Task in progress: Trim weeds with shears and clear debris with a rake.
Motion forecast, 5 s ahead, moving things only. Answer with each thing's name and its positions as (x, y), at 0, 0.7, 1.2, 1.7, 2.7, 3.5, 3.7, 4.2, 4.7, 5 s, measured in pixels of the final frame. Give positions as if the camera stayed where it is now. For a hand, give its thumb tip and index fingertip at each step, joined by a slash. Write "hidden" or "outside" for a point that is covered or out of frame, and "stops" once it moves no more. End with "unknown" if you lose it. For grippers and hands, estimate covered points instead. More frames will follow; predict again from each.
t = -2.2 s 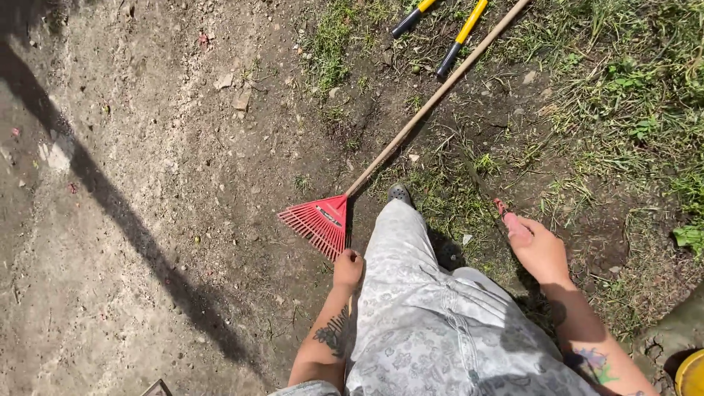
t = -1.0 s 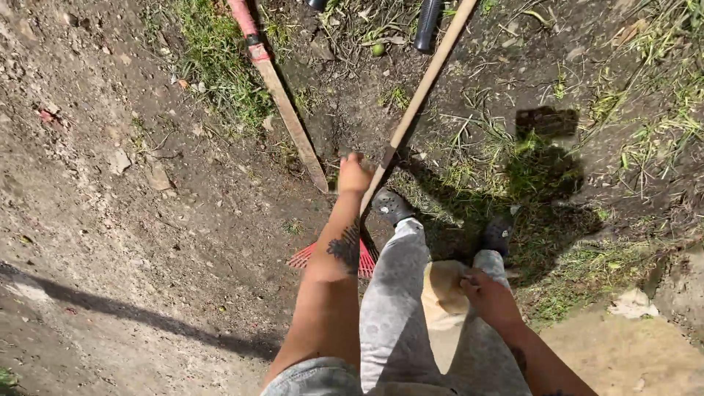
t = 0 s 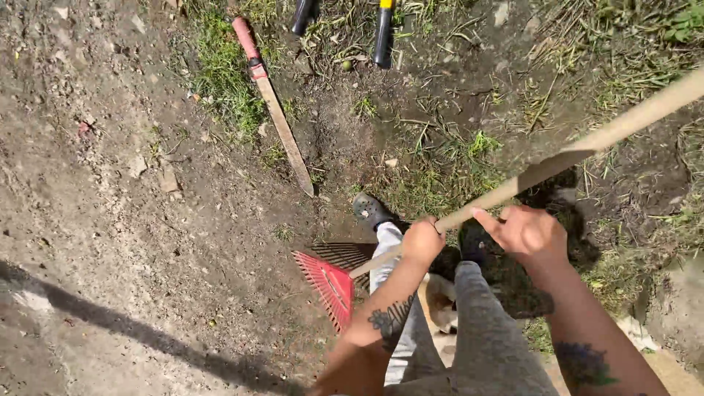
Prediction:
red rake with wooden handle: (387, 256) (328, 278) (527, 252) (668, 157) (601, 236) (613, 226) (630, 194) outside (689, 203) outside
left hand: (444, 225)/(435, 225) (412, 254)/(412, 245) (534, 249)/(537, 220) (601, 208)/(556, 163) (592, 343)/(586, 337) (593, 324)/(589, 319) (597, 322)/(590, 311) (676, 165)/(667, 159) (617, 323)/(611, 317) (684, 213)/(689, 208)
right hand: (491, 218)/(493, 199) (480, 313)/(491, 300) (585, 351)/(603, 350) (613, 320)/(616, 327) (549, 357)/(555, 363) (573, 372)/(555, 380) (565, 368)/(548, 369) (634, 247)/(605, 260) (554, 351)/(543, 371) (659, 228)/(658, 223)

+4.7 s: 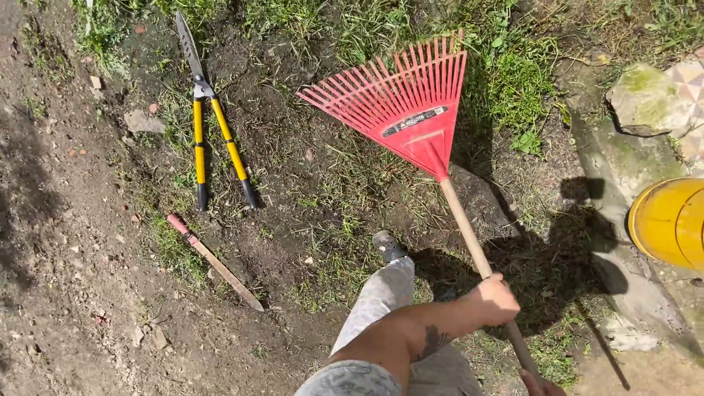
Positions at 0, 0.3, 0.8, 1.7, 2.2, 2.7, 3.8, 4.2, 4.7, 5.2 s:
red rake with wooden handle: (459, 215) (428, 134) (443, 148) (428, 170) (478, 260) (491, 151) (505, 171) (498, 287) (451, 201) (491, 290)
left hand: (497, 313)/(492, 311) (473, 216)/(477, 210) (459, 176)/(453, 175) (443, 202)/(440, 200) (492, 299)/(491, 296) (500, 189)/(505, 181) (508, 218)/(508, 215) (506, 340)/(506, 337) (469, 249)/(465, 244) (515, 340)/(512, 340)
right hand: (513, 356)/(524, 380) (469, 233)/(473, 228) (470, 233)/(477, 244) (459, 259)/(468, 271) (510, 370)/(520, 382) (496, 234)/(493, 245) (511, 260)/(514, 279) (508, 395)/outside (483, 294)/(492, 306) outside

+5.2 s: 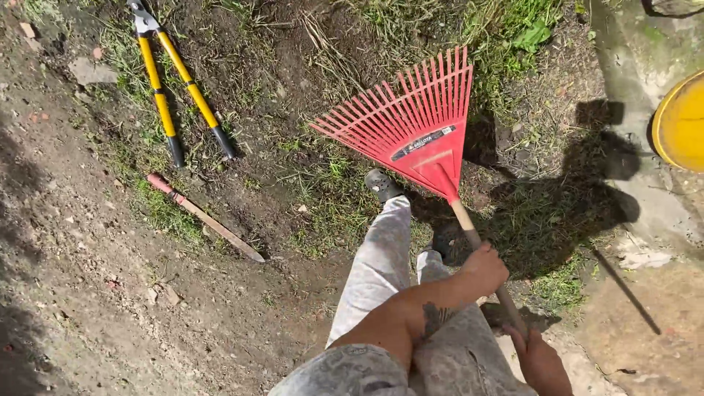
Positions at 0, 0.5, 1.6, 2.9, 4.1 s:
red rake with wooden handle: (468, 227) (403, 179) (453, 236) (482, 242) (260, 204)
left hand: (488, 276)/(486, 276) (436, 212)/(432, 207) (483, 285)/(484, 286) (424, 283)/(439, 267) (278, 342)/(269, 330)
right hand: (511, 331)/(526, 336) (453, 261)/(469, 267) (505, 337)/(520, 347) (501, 343)/(516, 352) (332, 261)/(357, 256)

